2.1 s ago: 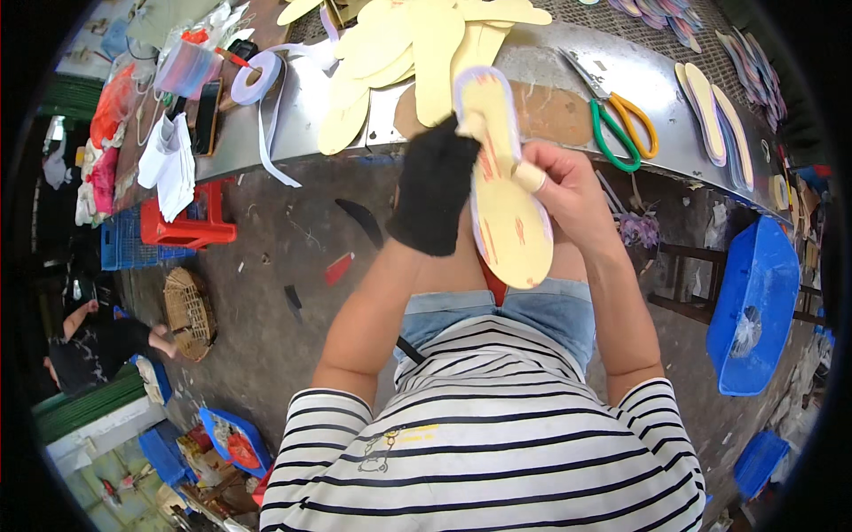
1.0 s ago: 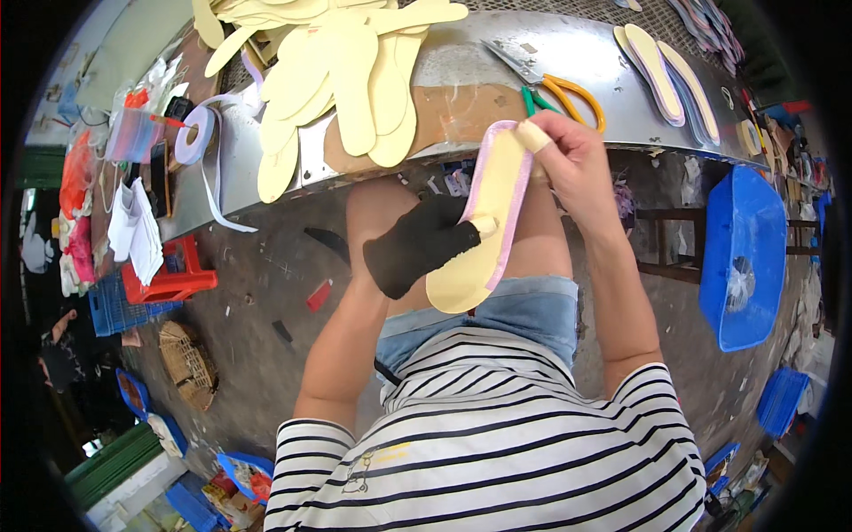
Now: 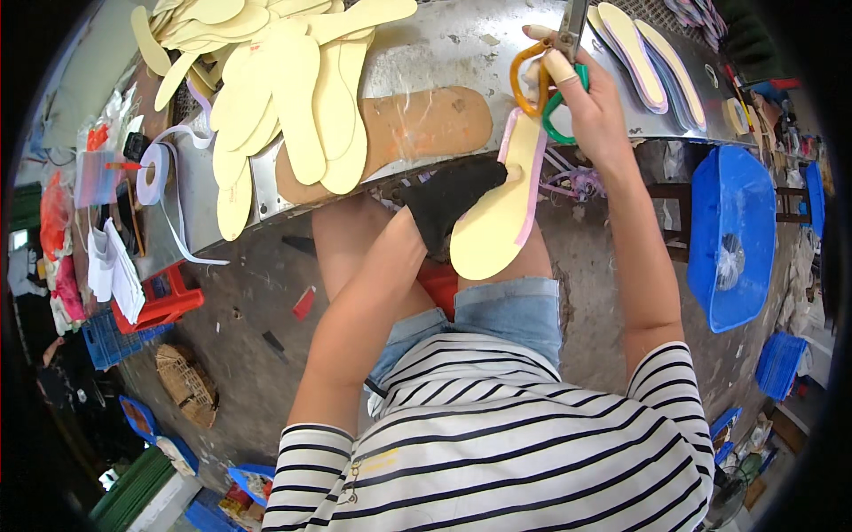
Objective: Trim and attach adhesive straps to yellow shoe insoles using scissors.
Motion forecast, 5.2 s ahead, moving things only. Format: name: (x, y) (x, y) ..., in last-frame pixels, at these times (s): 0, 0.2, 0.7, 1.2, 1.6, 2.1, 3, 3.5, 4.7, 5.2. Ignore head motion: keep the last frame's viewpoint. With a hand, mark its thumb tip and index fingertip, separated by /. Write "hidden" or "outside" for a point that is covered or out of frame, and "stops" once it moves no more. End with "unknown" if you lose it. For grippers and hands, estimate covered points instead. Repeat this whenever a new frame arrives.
yellow insole with pink edging: (506, 199) (502, 195) (504, 200) (499, 193) (503, 190) (524, 151) (518, 151) (518, 148) (634, 41) (633, 60)
green and orange scissors: (559, 66) (589, 56) (571, 67) (575, 56) (549, 65) (603, 47) (572, 41) (588, 46) (514, 54) (514, 54)
yellow insole: (298, 104) (298, 104) (298, 104) (298, 104) (298, 104) (298, 104) (298, 104) (298, 104) (298, 104) (294, 75)
short pink adhesive strap: hidden hidden hidden hidden hidden hidden hidden hidden (423, 198) (476, 180)
left hand: (519, 168)/(521, 186) (507, 169)/(512, 177) (503, 186)/(509, 176) (501, 176)/(508, 180) (500, 173)/(507, 174) (481, 169)/(486, 182) (476, 168)/(480, 183) (477, 172)/(476, 177) (329, 121)/(437, 110) (330, 157)/(317, 136)
right hand: (552, 63)/(535, 40) (576, 63)/(560, 37) (562, 67)/(543, 45) (568, 50)/(545, 38) (540, 61)/(520, 51) (595, 44)/(570, 32) (568, 27)/(551, 40) (579, 37)/(558, 36) (636, 59)/(642, 40) (474, 125)/(467, 113)

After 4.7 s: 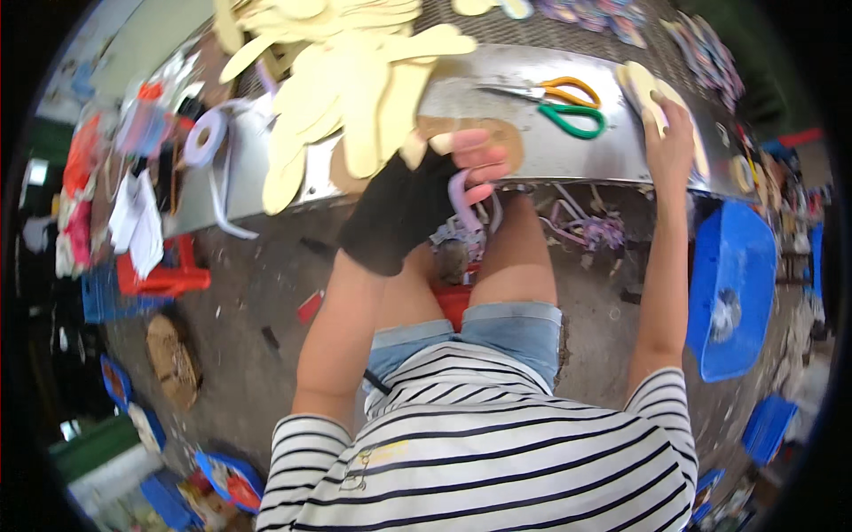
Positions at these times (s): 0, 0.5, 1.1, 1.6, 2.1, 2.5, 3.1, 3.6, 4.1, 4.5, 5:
yellow insole: (362, 100) (349, 89) (342, 129) (346, 161) (368, 158) (343, 171) (395, 195) (399, 194) (378, 207) (370, 206) (392, 176)
short pink adhesive strap: (463, 202) (506, 195) (482, 184) (483, 196) (443, 269) (500, 240) (471, 251) (440, 163) (446, 251) (426, 200) (440, 200)
left hand: (407, 125)/(482, 137) (386, 160)/(375, 142) (342, 140)/(339, 107) (387, 189)/(379, 166) (405, 187)/(393, 157) (338, 166)/(332, 140) (413, 201)/(398, 168) (420, 203)/(402, 165) (392, 166)/(400, 141) (382, 167)/(386, 134) (376, 136)/(395, 110)
right hand: (648, 114)/(655, 98) (511, 152)/(507, 141) (480, 152)/(478, 152) (494, 173)/(495, 159) (456, 201)/(446, 193) (492, 161)/(476, 154) (441, 164)/(431, 157) (445, 167)/(448, 162) (438, 174)/(432, 175) (441, 204)/(442, 199) (428, 192)/(427, 197)

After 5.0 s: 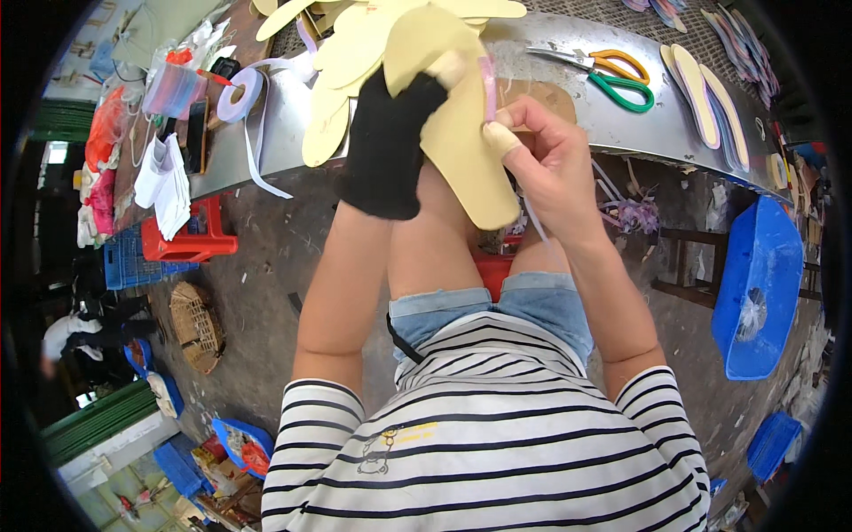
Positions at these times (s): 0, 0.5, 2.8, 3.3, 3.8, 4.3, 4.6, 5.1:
yellow insole: (455, 117) (380, 115) (435, 140) (438, 249) (443, 221) (430, 204) (426, 194) (407, 174)
short pink adhesive strap: (503, 146) (453, 156) (500, 159) (501, 188) (446, 157) (400, 127) (387, 111) (390, 118)
left hand: (440, 75)/(457, 54) (383, 95)/(403, 84) (367, 112)/(305, 67) (462, 248)/(459, 241) (447, 194)/(463, 154) (442, 154)/(435, 134) (420, 131)/(420, 121) (409, 141)/(430, 127)
right hand: (490, 138)/(489, 144) (475, 165)/(470, 162) (516, 190)/(518, 175) (571, 151)/(563, 137) (503, 209)/(508, 195) (463, 191)/(463, 182) (462, 190)/(463, 187) (476, 188)/(474, 181)

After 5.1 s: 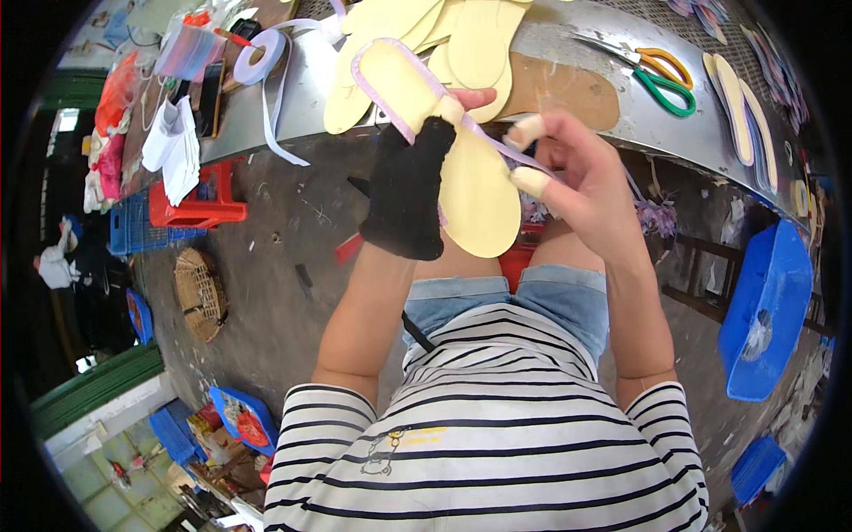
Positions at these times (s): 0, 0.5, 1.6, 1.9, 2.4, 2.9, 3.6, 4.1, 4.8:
green and orange scissors: (644, 69) (644, 69) (551, 263) (555, 267) (631, 91) stops
yellow insole: (446, 146) (468, 159) (467, 199) (481, 208) (490, 156) (513, 142) (566, 199) (554, 185) (539, 170)
short pink adhesive strap: (433, 82) (441, 80) (425, 130) (431, 131) (436, 68) (487, 33) (545, 114) (569, 88) (533, 66)
left hand: (454, 110)/(475, 98) (480, 116)/(480, 107) (449, 150)/(451, 136) (469, 165)/(468, 151) (534, 156)/(511, 122) (524, 111)/(527, 110) (558, 174)/(553, 158) (534, 87)/(539, 90) (494, 48)/(527, 61)
right hand: (522, 170)/(520, 163) (540, 180)/(535, 167) (528, 289)/(561, 265) (536, 290)/(564, 276) (564, 178)/(565, 190) (547, 178)/(565, 178) (572, 102)/(587, 117) (571, 125)/(567, 141) (563, 174)/(564, 186)

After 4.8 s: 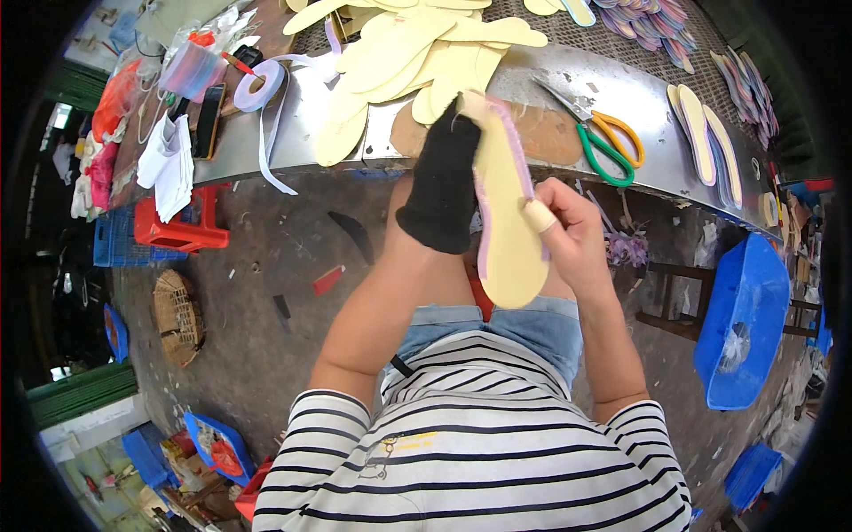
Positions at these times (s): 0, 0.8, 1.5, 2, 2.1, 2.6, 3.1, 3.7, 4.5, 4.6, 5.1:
yellow insole: (506, 202) (515, 228) (508, 190) (503, 114) (525, 120) (495, 112) (545, 148) (701, 126) (691, 129) stops
short pink adhesive strap: (503, 113) (539, 127) (509, 82) (533, 202) (551, 225) (531, 211) (562, 228) hidden hidden hidden hidden
left hand: (471, 98)/(498, 108) (516, 149)/(523, 152) (486, 129)/(493, 140) (486, 167)/(506, 193) (497, 171)/(507, 190) (515, 175)/(518, 178) (506, 149)/(512, 156) (544, 167)/(551, 179) (283, 126)/(252, 121) (287, 125)/(262, 118) (278, 114)/(278, 116)
right hand: (527, 206)/(529, 216) (547, 148)/(546, 167) (531, 197)/(529, 216) (550, 174)/(543, 154) (555, 160)/(547, 155) (546, 191)/(538, 187) (553, 228)/(570, 171) (700, 153)/(714, 139) (545, 135)/(547, 112) (499, 131)/(495, 110) (299, 93)/(291, 81)

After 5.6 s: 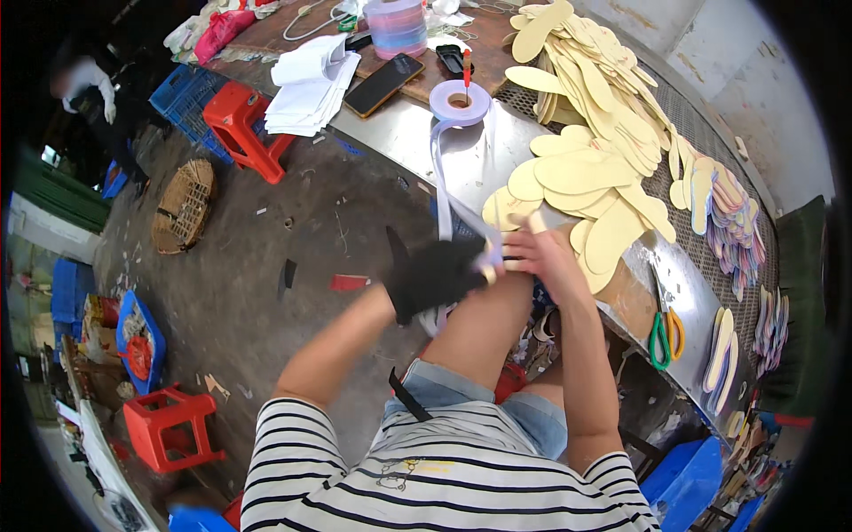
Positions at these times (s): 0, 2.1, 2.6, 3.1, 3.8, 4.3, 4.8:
long pink and blue adhesive straps: (477, 229) (684, 416) (510, 458) (522, 433) (495, 425) (567, 392) (519, 323)
left hand: (486, 283)/(489, 266) (592, 276)/(641, 259) (358, 293)/(400, 281) (289, 268)/(311, 270) (426, 397)/(436, 375) (468, 368)/(484, 349) (485, 287)/(506, 251)

